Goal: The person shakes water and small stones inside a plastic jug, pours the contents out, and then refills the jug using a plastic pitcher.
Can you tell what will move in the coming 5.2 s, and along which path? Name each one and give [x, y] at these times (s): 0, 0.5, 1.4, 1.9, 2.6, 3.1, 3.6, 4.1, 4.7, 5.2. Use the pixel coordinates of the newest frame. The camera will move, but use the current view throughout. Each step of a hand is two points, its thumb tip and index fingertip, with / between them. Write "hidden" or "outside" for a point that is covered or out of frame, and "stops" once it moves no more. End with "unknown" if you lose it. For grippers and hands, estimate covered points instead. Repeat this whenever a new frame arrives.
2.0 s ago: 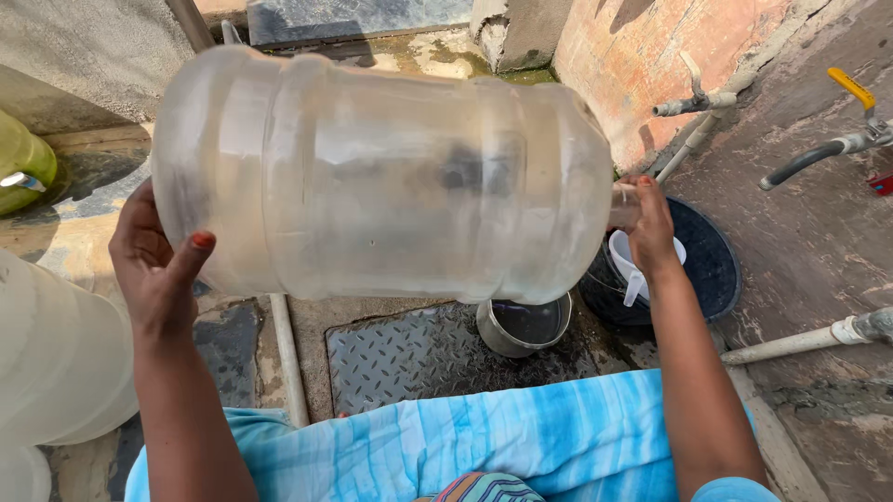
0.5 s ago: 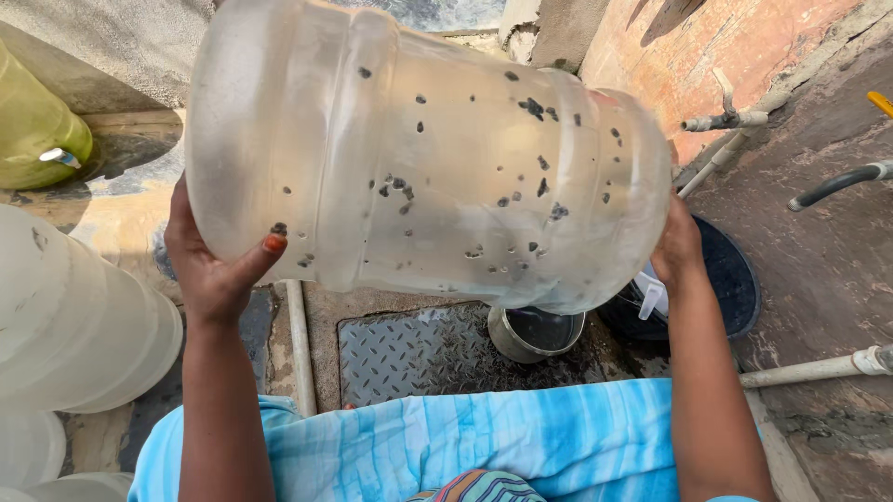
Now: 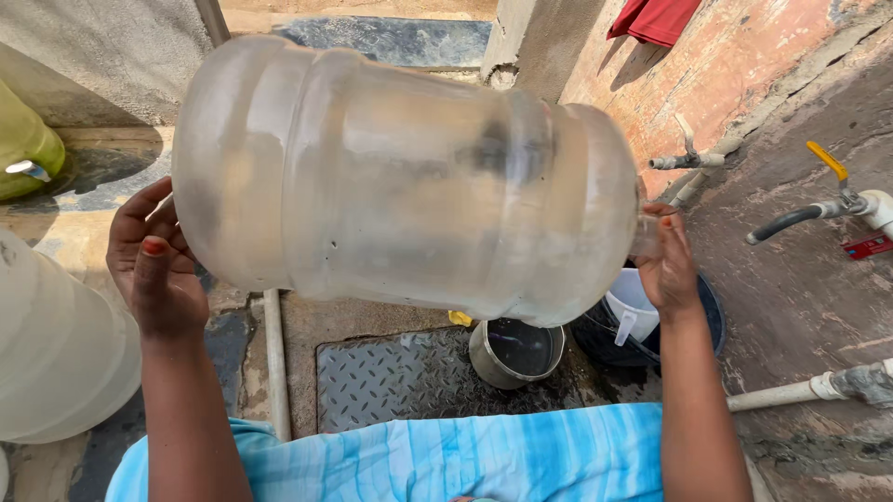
large clear plastic water jug: [412, 181] [390, 276] [404, 181] [411, 223] [399, 290] [406, 167] [413, 301] [394, 167] [397, 231] [389, 164]
left hand: [180, 242]/[178, 184] [279, 244]/[238, 238] [245, 208]/[221, 154] [257, 232]/[244, 211] [290, 246]/[256, 263] [185, 253]/[167, 186] [300, 255]/[268, 272] [264, 292]/[154, 184] [255, 234]/[236, 211] [227, 264]/[157, 187]
right hand: [670, 221]/[651, 209] [571, 246]/[561, 278] [636, 215]/[606, 221] [625, 214]/[613, 210] [581, 243]/[568, 274] [711, 204]/[677, 189] [586, 238]/[575, 272] [655, 212]/[627, 190] [592, 223]/[578, 236] [640, 196]/[604, 184]

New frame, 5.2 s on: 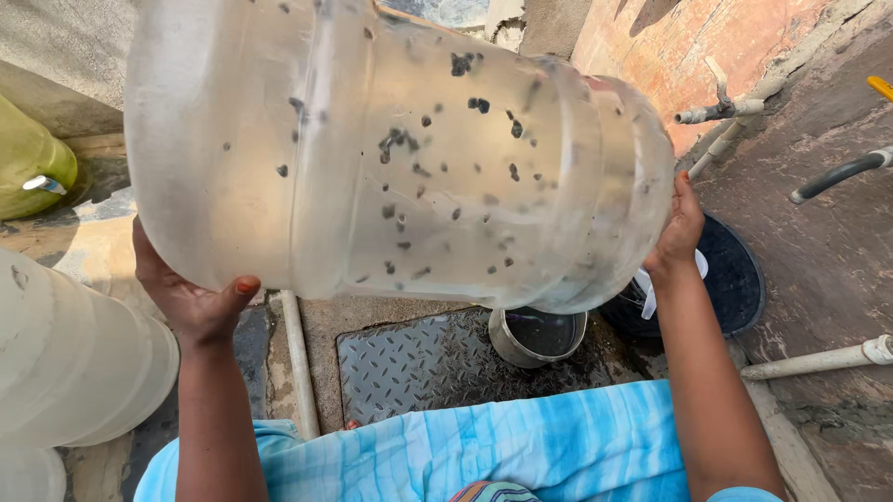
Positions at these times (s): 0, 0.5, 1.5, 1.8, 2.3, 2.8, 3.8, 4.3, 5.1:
large clear plastic water jug: [405, 156] [444, 232] [387, 164] [453, 176] [412, 244] [414, 162] [430, 179] [399, 174] [409, 278]
left hand: [244, 269]/[176, 194] [281, 233]/[272, 219] [61, 257]/[108, 202] [312, 256]/[228, 188] [272, 232]/[240, 237] [270, 308]/[178, 204] [289, 214]/[247, 183] [217, 229]/[198, 181] [290, 244]/[252, 249]
right hand: [681, 177]/[640, 165] [665, 187]/[643, 200] [700, 179]/[678, 174] [702, 188]/[668, 172] [615, 211]/[594, 237] [676, 182]/[629, 168] [678, 183]/[643, 190] [663, 186]/[638, 186] [590, 238]/[576, 262]

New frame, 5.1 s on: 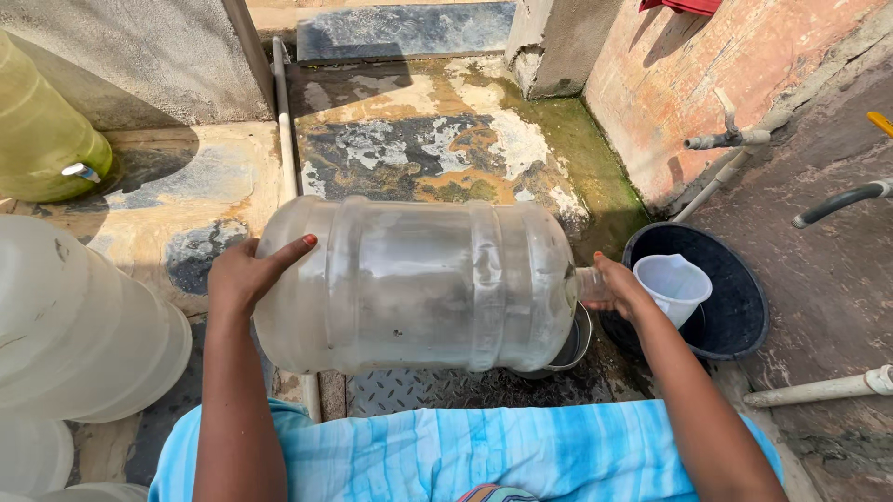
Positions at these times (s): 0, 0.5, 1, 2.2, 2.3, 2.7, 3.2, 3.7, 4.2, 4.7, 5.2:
large clear plastic water jug: [419, 286] [440, 168] [405, 218] [606, 154] [623, 92] [598, 89] [629, 178] [564, 147] [646, 121] [646, 128] [603, 118]
left hand: [309, 247]/[272, 252] [281, 281]/[198, 189] [256, 217]/[228, 200] unknown
right hand: [596, 254]/[582, 276] [699, 202]/[656, 194] [622, 219]/[601, 227] [549, 205]/[522, 190] [557, 202]/[527, 186] [569, 222]/[544, 202] [605, 264]/[583, 243] [579, 283]/[570, 268] [634, 221]/[614, 199] [601, 228]/[587, 212] [588, 244]/[575, 229]

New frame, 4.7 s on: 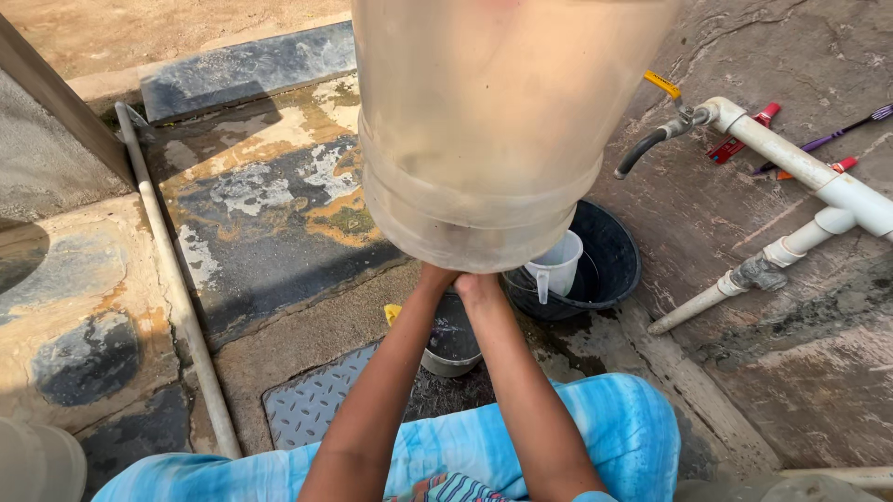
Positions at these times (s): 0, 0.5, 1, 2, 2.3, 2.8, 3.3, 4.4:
large clear plastic water jug: [491, 112] [455, 110] [436, 154] [255, 283] [307, 277] [307, 277] [307, 277] [330, 279]
white plastic pitcher: [555, 262] [555, 262] [555, 262] [555, 262] [556, 249] [559, 242] [535, 257] [324, 123]
left hand: [486, 229]/[451, 199] [481, 241]/[448, 214] [474, 235]/[444, 210] [202, 235]/[248, 212] [257, 229]/[325, 222] [284, 234]/[262, 251] [322, 237]/[277, 222] [321, 209]/[298, 203]
right hand: [473, 208]/[457, 197] [468, 225]/[454, 215] [492, 245]/[480, 237] [464, 255]/[480, 236] [520, 285]/[543, 269] [553, 261]/[553, 254] [523, 275]/[527, 270] [371, 177]/[381, 165]

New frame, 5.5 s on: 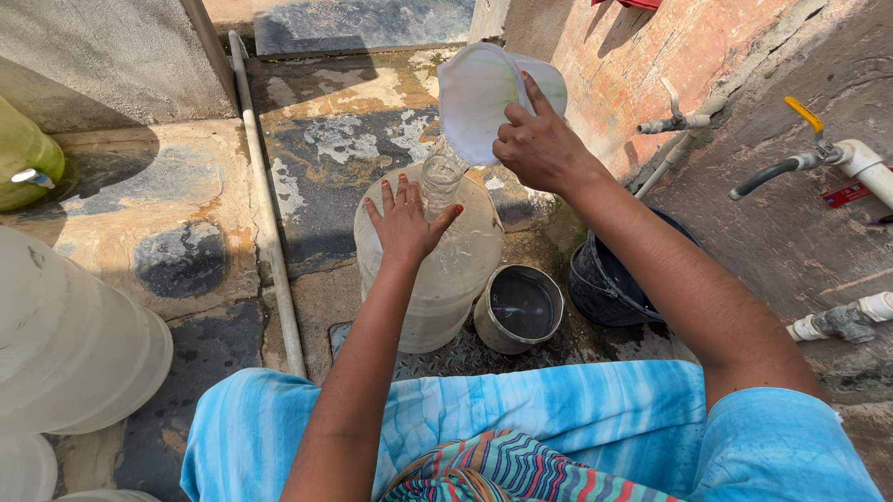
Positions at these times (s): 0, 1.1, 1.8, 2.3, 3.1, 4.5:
large clear plastic water jug: [430, 262] [415, 253] [411, 252] [410, 155] [420, 156] [391, 133]
white plastic pitcher: [495, 100] [649, 232] [633, 266] stops
left hand: [460, 211]/[409, 183] [347, 226]/[346, 219] [329, 295]/[336, 298] [295, 272]/[305, 248] [299, 155]/[258, 125] [202, 161]/[196, 135]
right hand: [507, 145]/[522, 154] [623, 243]/[632, 245] [398, 201]/[421, 174] [518, 15]/outside [627, 179]/[604, 193] [616, 181]/[602, 175]

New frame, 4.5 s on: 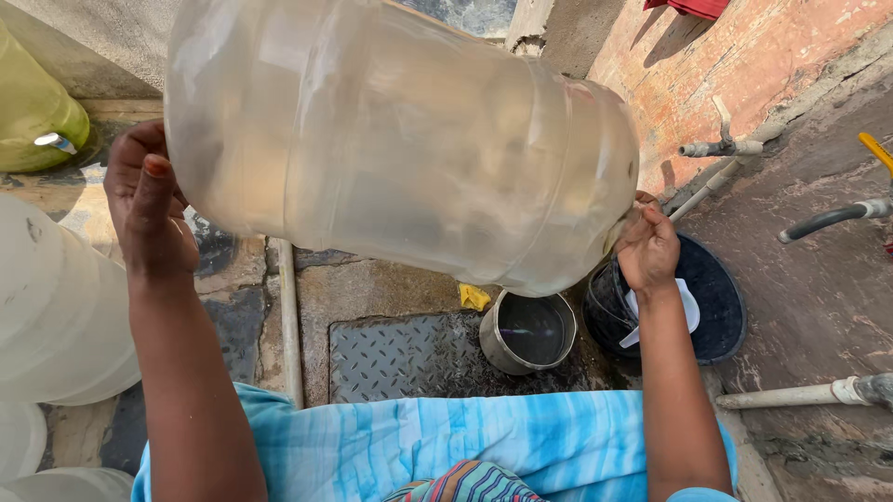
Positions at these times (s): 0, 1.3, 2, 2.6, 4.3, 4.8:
large clear plastic water jug: [405, 139] [412, 252] [435, 197] [408, 151] [509, 120] [526, 134]
left hand: [180, 163]/[186, 131] [313, 201]/[279, 213] [315, 212]/[276, 182] [179, 204]/[199, 160] unknown
right hand: [648, 211]/[633, 203] [586, 258]/[563, 282] [634, 228]/[613, 234] [675, 216]/[655, 211] [476, 224]/[457, 215] [471, 220]/[453, 210]

